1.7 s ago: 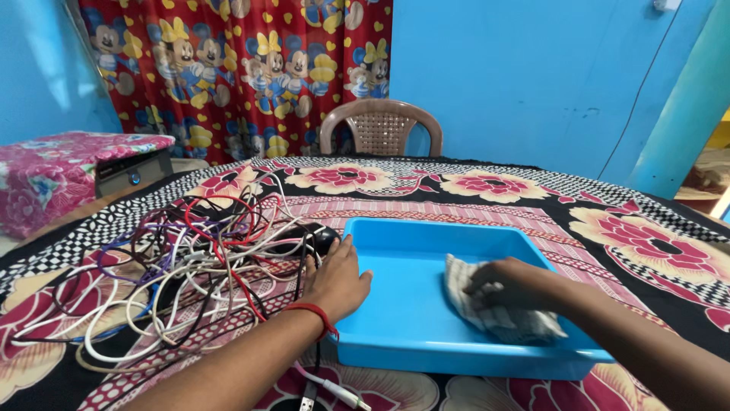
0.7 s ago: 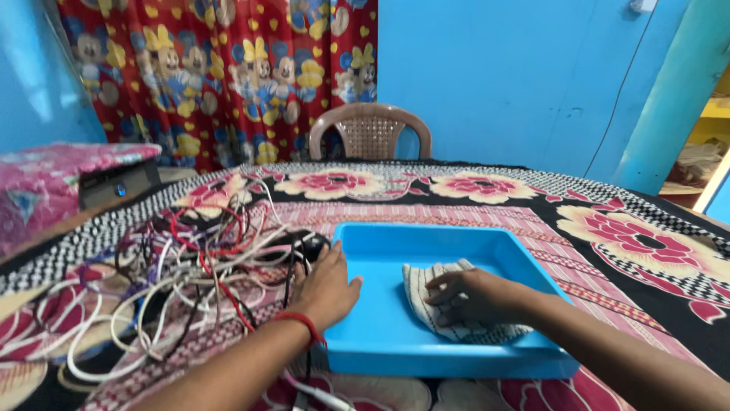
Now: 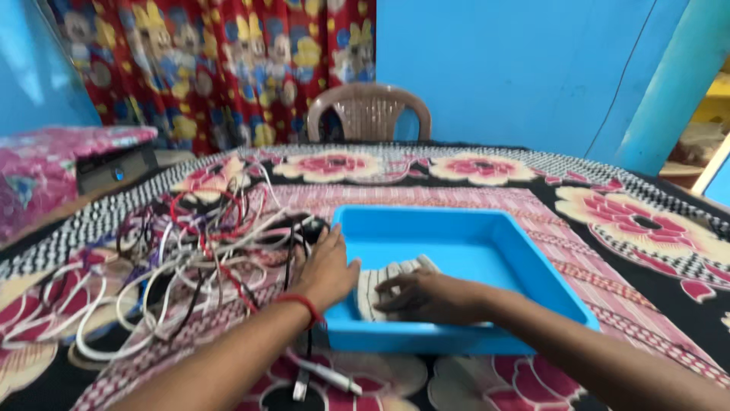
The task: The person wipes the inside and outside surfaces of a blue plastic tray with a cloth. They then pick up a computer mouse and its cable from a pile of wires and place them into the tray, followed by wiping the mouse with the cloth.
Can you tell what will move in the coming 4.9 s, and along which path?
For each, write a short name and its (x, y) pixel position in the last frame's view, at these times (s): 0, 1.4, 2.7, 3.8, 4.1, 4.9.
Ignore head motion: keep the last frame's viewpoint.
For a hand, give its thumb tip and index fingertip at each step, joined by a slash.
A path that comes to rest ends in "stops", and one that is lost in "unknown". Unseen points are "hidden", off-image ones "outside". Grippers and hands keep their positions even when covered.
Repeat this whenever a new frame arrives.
striped white cloth: (399, 292) (435, 270) (427, 274) (389, 272) (420, 290) (497, 285)
left hand: (358, 263)/(337, 235) (359, 262)/(339, 232) (358, 264)/(340, 236) (358, 265)/(337, 235) (357, 262)/(337, 235) (393, 359)/(377, 331)
right hand: (396, 321)/(379, 315) (427, 289)/(418, 283) (439, 306)/(416, 299) (389, 307)/(369, 296) (447, 321)/(414, 316) (480, 286)/(467, 273)

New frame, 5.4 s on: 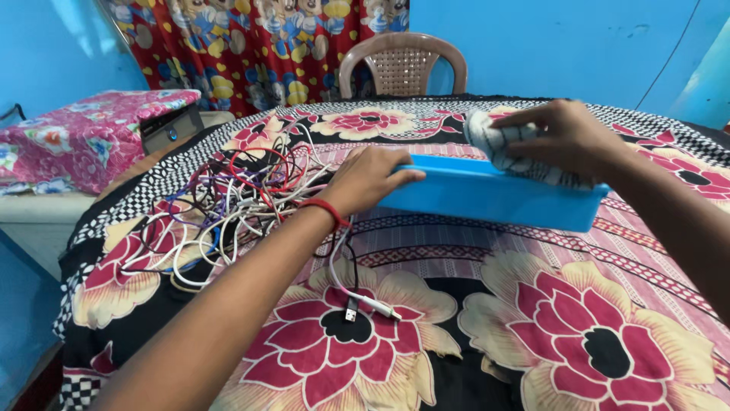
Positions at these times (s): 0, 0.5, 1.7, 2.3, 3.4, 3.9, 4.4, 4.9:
blue plastic tray: (485, 192) (470, 162) (459, 154) (453, 154) (464, 156) (454, 154) (462, 153) (457, 155)
striped white cloth: (519, 151) (459, 79) (541, 83) (553, 88) (475, 104) (586, 108) (485, 106) (569, 118)
left hand: (423, 175)/(410, 169) (406, 76)/(406, 74) (415, 69)/(402, 48) (411, 71)/(400, 48) (411, 75)/(406, 55) (411, 75)/(408, 57) (419, 66)/(412, 60) (418, 112)/(374, 64)
right hand: (511, 150)/(497, 124) (441, 73)/(445, 43) (496, 87)/(495, 52) (510, 76)/(516, 50) (429, 106)/(433, 77) (566, 91)/(568, 69) (448, 117)/(448, 77) (568, 98)/(594, 64)

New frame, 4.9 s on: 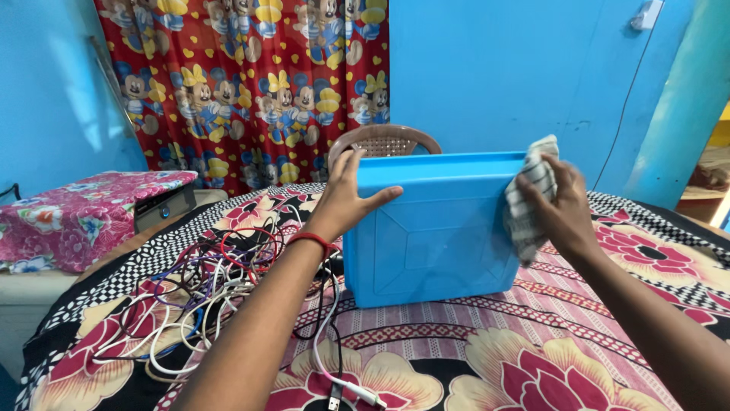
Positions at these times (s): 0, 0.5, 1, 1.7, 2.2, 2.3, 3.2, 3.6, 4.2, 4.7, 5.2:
striped white cloth: (530, 200) (529, 211) (523, 214) (408, 244) (412, 278) (400, 267) (482, 188) (479, 269) (470, 186) (463, 187) (457, 188)
left hand: (398, 196)/(358, 153) (375, 184)/(336, 149) (371, 165)/(338, 154) stops
right hand: (527, 184)/(545, 155) (536, 174)/(544, 155) (527, 184)/(552, 156) (414, 274)/(382, 252) (416, 325)/(379, 323) (403, 314)/(367, 303) (451, 216)/(445, 177) (467, 314)/(436, 292) (443, 171)/(441, 142) (425, 167)/(428, 144) (422, 169)/(421, 146)

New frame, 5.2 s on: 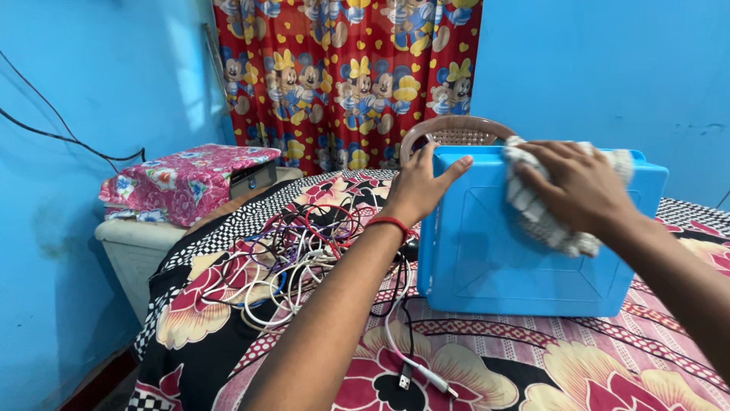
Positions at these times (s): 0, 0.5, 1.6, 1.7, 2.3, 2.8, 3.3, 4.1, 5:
blue plastic tray: (534, 233) (531, 233) (536, 233) (536, 233) (534, 231) (578, 233) (541, 229) (592, 262) (545, 320)
striped white cloth: (563, 194) (615, 196) (544, 193) (513, 191) (493, 203) (516, 233) (665, 231) outside (553, 335)
left hand: (468, 162)/(430, 143) (469, 160)/(428, 141) (445, 145)/(438, 146) (435, 137)/(438, 143) (410, 126)/(439, 149) (500, 201)/(475, 153) (482, 193)/(458, 151) (479, 259)/(481, 235) (442, 284)/(440, 253)
right hand: (525, 170)/(524, 146) (569, 165)/(577, 147) (496, 178)/(502, 149) (458, 186)/(465, 152) (442, 251)/(440, 232) (478, 274)/(453, 249) (640, 218)/(650, 176) outside (544, 328)/(549, 323)

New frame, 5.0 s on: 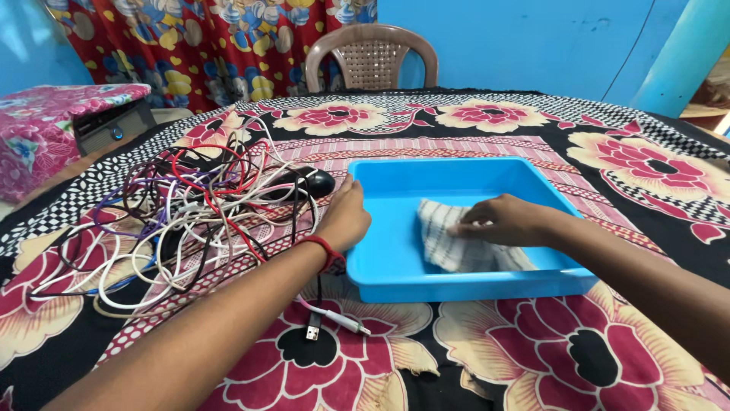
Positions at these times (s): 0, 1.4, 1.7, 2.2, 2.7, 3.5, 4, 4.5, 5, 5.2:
striped white cloth: (468, 240) (456, 223) (409, 240) (478, 224) (389, 246) (480, 223) (432, 211) (412, 241) (455, 168) (411, 150)
left hand: (358, 210)/(353, 178) (401, 203)/(360, 182) (399, 202)/(358, 181) (399, 203)/(357, 179) (394, 197)/(356, 181) stops
right hand: (458, 234)/(464, 228) (444, 233)/(433, 214) (393, 258)/(372, 245) (469, 218)/(466, 216) (420, 287)/(380, 279) (485, 257)/(459, 234) (420, 249)/(407, 215) (410, 279)/(386, 252) (482, 212)/(445, 190) (449, 194)/(423, 156)

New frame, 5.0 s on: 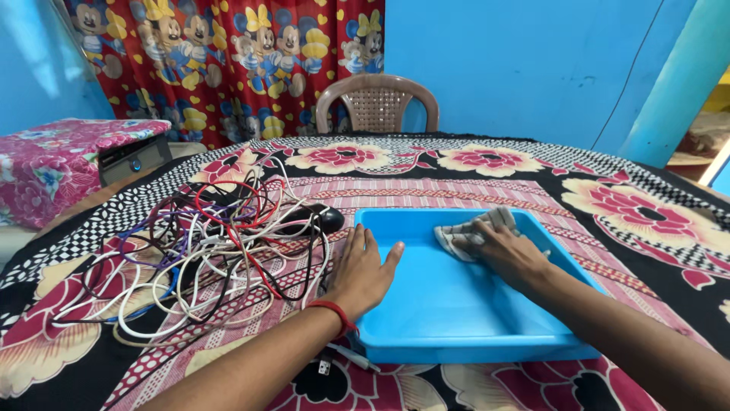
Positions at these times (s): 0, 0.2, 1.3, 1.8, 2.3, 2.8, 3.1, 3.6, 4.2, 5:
blue plastic tray: (470, 283) (470, 283) (470, 283) (470, 283) (470, 283) (478, 285) (472, 270) (481, 263) stops
striped white cloth: (479, 237) (437, 220) (468, 227) (477, 243) (444, 310) (546, 272) (635, 213) (724, 298) stops
black wired computer mouse: (321, 218) (321, 218) (321, 218) (321, 218) (321, 218) (321, 218) (321, 218) (326, 222) (327, 208) (345, 181)
left hand: (400, 247)/(363, 229) (398, 245)/(364, 229) (389, 242)/(360, 229) (368, 264)/(361, 235) (361, 263)/(360, 236) (360, 263)/(365, 234) (354, 245)/(360, 218) (331, 218)/(334, 206) (328, 210)/(325, 202) (351, 212)/(349, 173)
right hand: (485, 257)/(448, 235) (453, 239)/(427, 201) (468, 258)/(446, 215) (450, 268)/(439, 239) (444, 332)/(421, 312) (500, 264)/(491, 249) (564, 210)/(559, 193) (560, 229)/(564, 219) (407, 207)/(412, 193) (354, 174)/(361, 175)

